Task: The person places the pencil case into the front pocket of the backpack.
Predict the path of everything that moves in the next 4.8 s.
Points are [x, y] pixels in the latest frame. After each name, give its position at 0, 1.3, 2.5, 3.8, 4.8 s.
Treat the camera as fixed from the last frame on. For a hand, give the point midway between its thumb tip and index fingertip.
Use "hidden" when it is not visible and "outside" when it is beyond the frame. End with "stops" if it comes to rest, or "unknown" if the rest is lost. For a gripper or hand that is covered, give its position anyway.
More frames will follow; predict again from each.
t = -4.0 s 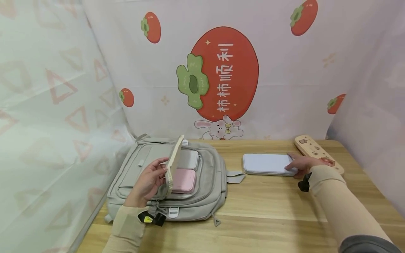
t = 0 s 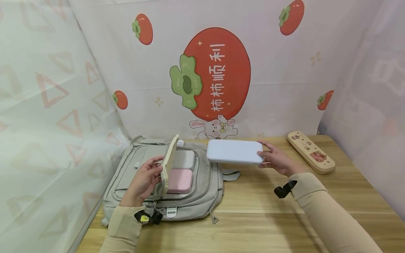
light blue pencil case: [235, 151] [215, 161] [197, 172] [183, 177] [180, 178]
right hand: [258, 148] [238, 154] [219, 164] [200, 172] [189, 172]

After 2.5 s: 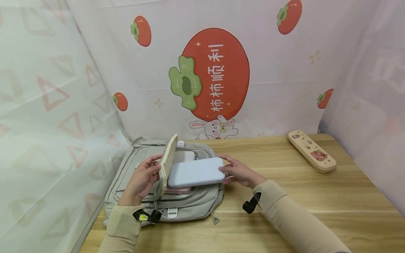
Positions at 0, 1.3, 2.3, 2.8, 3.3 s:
light blue pencil case: [197, 172] [183, 177] [180, 179] stops
right hand: [219, 164] [200, 172] [189, 173] [223, 161] [254, 159]

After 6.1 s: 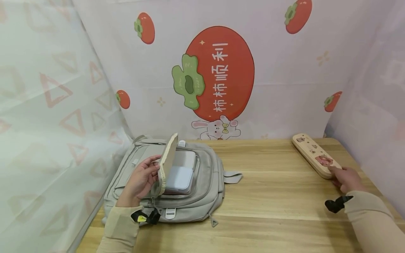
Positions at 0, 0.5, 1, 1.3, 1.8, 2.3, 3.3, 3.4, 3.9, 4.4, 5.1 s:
beige cartoon pencil case: hidden [316, 153] [316, 154] [314, 152] [306, 150] [299, 148] [285, 146] [283, 146] [276, 145] [267, 143] [253, 143]

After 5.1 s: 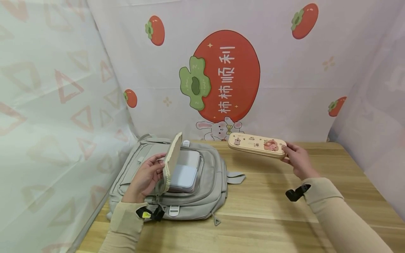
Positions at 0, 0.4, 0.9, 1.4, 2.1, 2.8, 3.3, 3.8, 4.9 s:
beige cartoon pencil case: [257, 145] [243, 147] [228, 151] [217, 153] [203, 155] [197, 157] [193, 157] [190, 160] hidden
left hand: [166, 159] [166, 159] [166, 159] [166, 159] [168, 158] [176, 160] [177, 162] [178, 163] [189, 168]
right hand: [285, 143] [271, 143] [253, 145] [242, 148] [228, 152] [216, 155] [201, 154] [194, 157] [199, 170]

